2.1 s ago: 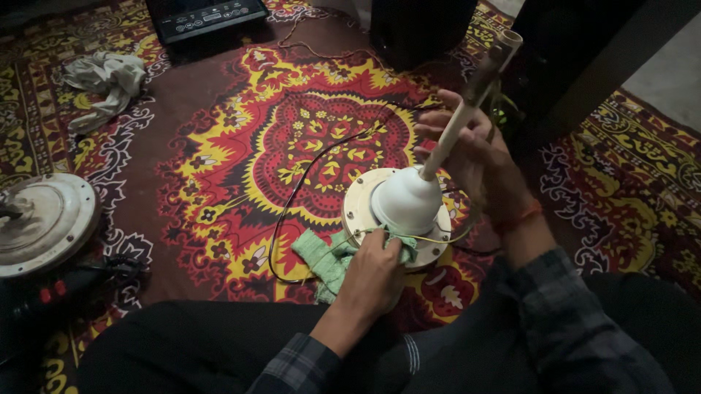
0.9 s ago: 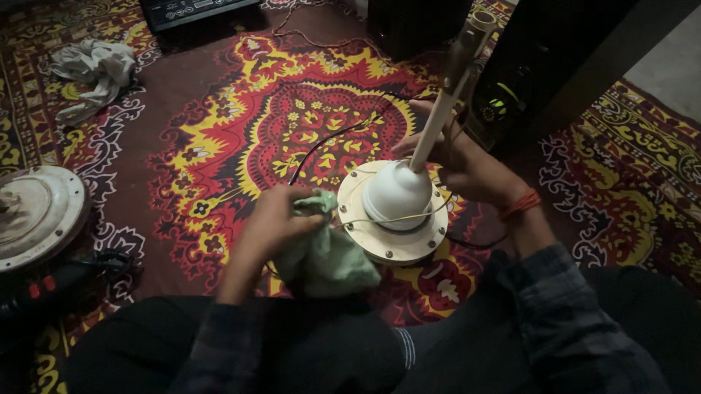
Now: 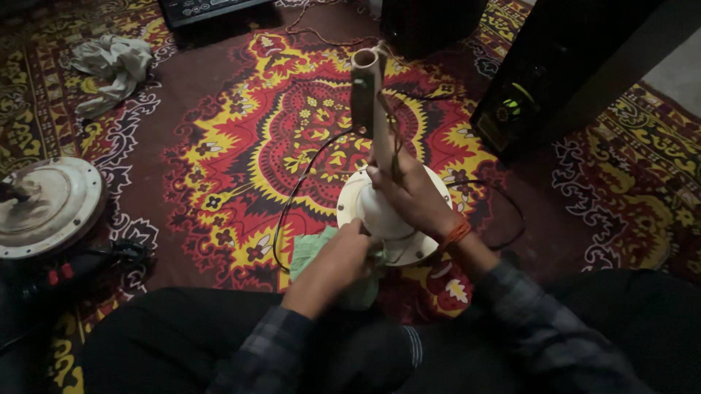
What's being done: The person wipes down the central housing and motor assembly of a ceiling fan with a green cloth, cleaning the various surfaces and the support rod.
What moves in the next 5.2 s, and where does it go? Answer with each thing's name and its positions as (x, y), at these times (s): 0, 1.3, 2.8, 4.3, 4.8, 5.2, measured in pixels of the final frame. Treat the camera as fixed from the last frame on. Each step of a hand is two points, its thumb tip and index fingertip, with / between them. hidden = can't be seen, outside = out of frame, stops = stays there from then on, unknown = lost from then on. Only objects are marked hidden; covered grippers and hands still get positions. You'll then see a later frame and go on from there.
white ceiling fan motor with rod: (389, 208) (410, 199) (415, 191) (411, 188) (406, 189) (417, 166)
green cloth: (329, 263) (346, 261) (351, 242) (345, 232) (348, 222) (353, 224)
left hand: (374, 270)/(379, 250) (344, 230)/(355, 212) (367, 179)/(379, 169) (358, 185)/(354, 176) (359, 183)/(355, 173) (363, 175)/(361, 167)
right hand: (370, 170)/(372, 165) (467, 119)/(437, 146) (471, 110)/(441, 149) (463, 132)/(445, 134) (444, 144)/(424, 154) (448, 98)/(433, 115)

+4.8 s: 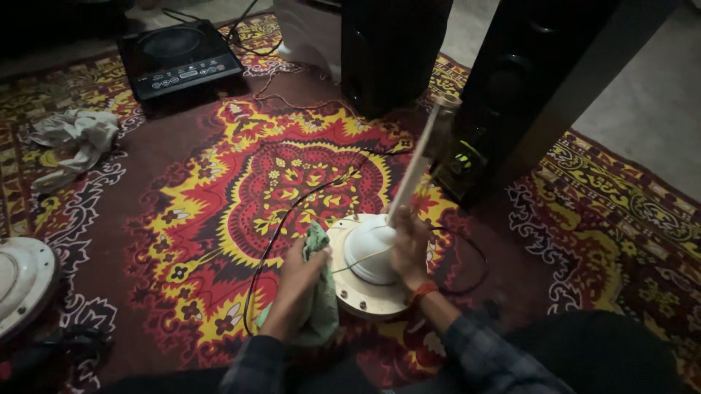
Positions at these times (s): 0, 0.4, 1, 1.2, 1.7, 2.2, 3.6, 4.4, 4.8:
white ceiling fan motor with rod: (373, 252) (383, 227) (402, 213) (406, 211) (414, 194) (411, 188) (360, 234) (371, 232) (371, 228)
green cloth: (319, 290) (324, 292) (356, 299) (358, 293) (372, 278) (386, 260) (319, 264) (363, 280) (365, 279)
left hand: (327, 250)/(324, 239) (330, 243)/(328, 234) (380, 264)/(383, 232) (387, 259)/(387, 229) (387, 234)/(385, 204) (392, 215)/(379, 186) (403, 222)/(393, 208) (331, 202)/(334, 208) (325, 208)/(327, 210)
right hand: (404, 207)/(388, 216) (404, 165)/(393, 179) (418, 141)/(403, 172) (419, 138)/(401, 166) (440, 182)/(432, 180) (458, 177)/(455, 191) (400, 210)/(400, 199) (406, 204)/(405, 218) (413, 205)/(407, 217)

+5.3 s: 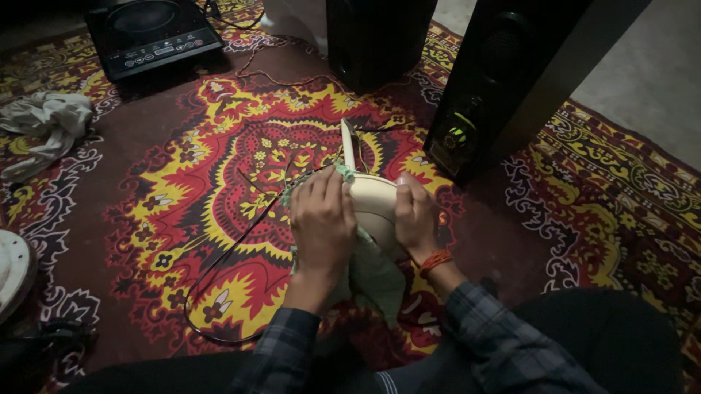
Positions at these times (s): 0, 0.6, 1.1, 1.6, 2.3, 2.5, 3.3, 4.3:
white ceiling fan motor with rod: (368, 206) (365, 210) (357, 214) (361, 216) (360, 221) (359, 220) (341, 222) (341, 219)
green cloth: (370, 263) (362, 264) (327, 249) (364, 274) (359, 279) (359, 280) (337, 283) (290, 264)
left hand: (344, 185)/(336, 172) (336, 197)/(334, 177) (387, 198)/(379, 174) (330, 201)/(319, 181) (289, 226)/(300, 225) (287, 230)/(301, 232) (287, 187)/(289, 199) (360, 186)/(349, 174)
right hand: (404, 180)/(398, 190) (402, 179)/(400, 195) (400, 181)/(398, 192) (402, 180)/(404, 198) (421, 182)/(414, 184) (424, 183)/(415, 196) (387, 210)/(382, 208) (385, 181)/(378, 196)

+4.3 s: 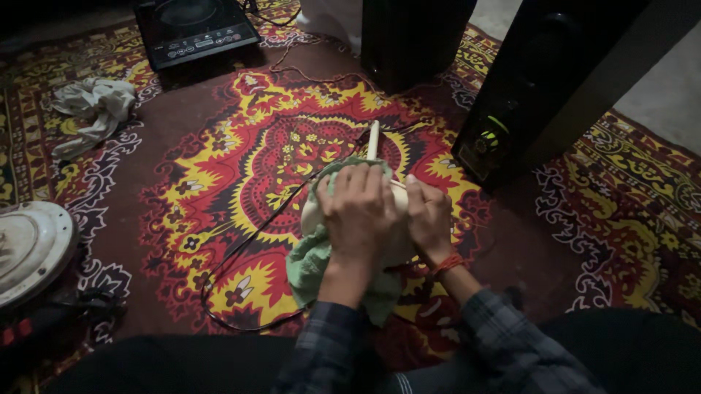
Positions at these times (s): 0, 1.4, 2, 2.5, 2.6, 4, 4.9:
white ceiling fan motor with rod: (367, 213) (378, 222) (370, 224) (368, 224) (367, 224) (375, 222) (375, 220)
green cloth: (315, 252) (362, 275) (327, 258) (328, 266) (327, 267) (355, 273) (354, 266)
left hand: (389, 181)/(379, 168) (320, 190)/(328, 192) (420, 202)/(400, 175) (422, 199)/(401, 174) (402, 187)/(388, 177) (298, 203)/(319, 215) (303, 192)/(311, 206)
right hand: (412, 178)/(404, 194) (434, 190)/(427, 207) (428, 190)/(420, 208) (426, 190)/(420, 201) (425, 191)/(418, 202) (435, 187)/(427, 209) (435, 189)/(413, 202)

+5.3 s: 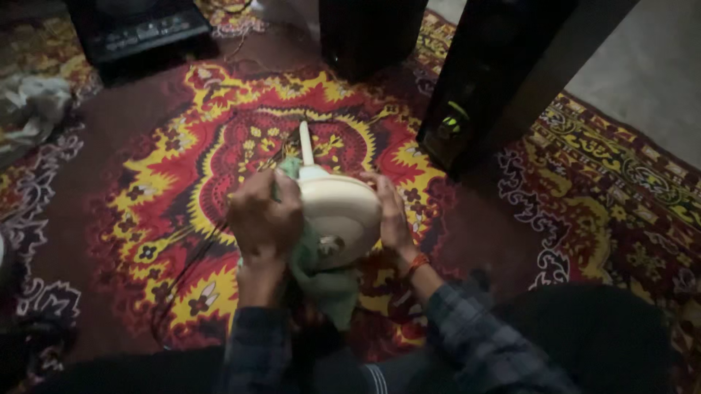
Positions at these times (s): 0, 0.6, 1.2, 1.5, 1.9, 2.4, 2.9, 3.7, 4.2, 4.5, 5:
white ceiling fan motor with rod: (331, 217) (349, 211) (350, 204) (337, 206) (340, 209) (354, 209) (350, 216) (345, 211) (346, 208) (352, 210) (359, 219)
green cloth: (318, 274) (329, 270) (330, 224) (283, 209) (282, 235) (316, 231) (274, 218) (331, 267) (335, 267) (332, 269) (279, 223)
left hand: (282, 169)/(282, 179) (327, 168)/(316, 164) (290, 163)/(289, 141) (222, 148)/(218, 129) (281, 137)/(272, 166) (350, 132)/(329, 147) (355, 161)/(342, 159) (276, 183)/(282, 181) (266, 192)/(273, 195) (288, 174)/(289, 179) (370, 170)/(358, 167)
right hand: (384, 184)/(365, 175) (387, 172)/(383, 193) (382, 173)/(380, 190) (383, 172)/(382, 192) (381, 172)/(382, 193) (382, 173)/(382, 192) (388, 174)/(381, 186) (394, 171)/(393, 193) (402, 172)/(396, 184) (404, 175)/(402, 192) (403, 176)/(399, 198)

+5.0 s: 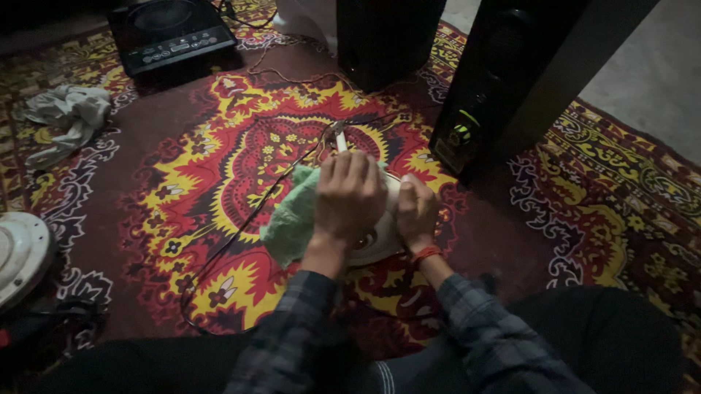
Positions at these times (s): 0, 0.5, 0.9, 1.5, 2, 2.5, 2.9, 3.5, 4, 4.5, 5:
white ceiling fan motor with rod: (367, 217) (359, 212) (363, 209) (347, 213) (328, 212) (343, 211) (350, 210) stops
green cloth: (294, 219) (324, 271) (320, 275) (325, 273) (296, 261) (265, 231) (277, 220) (288, 254) (283, 254) (287, 226) (285, 234)
left hand: (377, 170)/(365, 168) (303, 196)/(298, 182) (293, 217)/(299, 218) (268, 193)/(279, 202) (263, 170)/(264, 174) (347, 181)/(336, 163) (356, 175)/(347, 159) (292, 204)/(286, 191) (306, 196)/(300, 179) (369, 185)/(357, 164) (348, 178)/(336, 160)
right hand: (408, 178)/(405, 198) (410, 179)/(409, 195) (430, 178)/(420, 200) (404, 205)/(400, 201) (390, 182)/(374, 194) (373, 166)/(367, 179) (392, 166)/(388, 186) (401, 168)/(394, 186) (408, 174)/(403, 192) (402, 174)/(396, 189) (396, 170)/(394, 188)

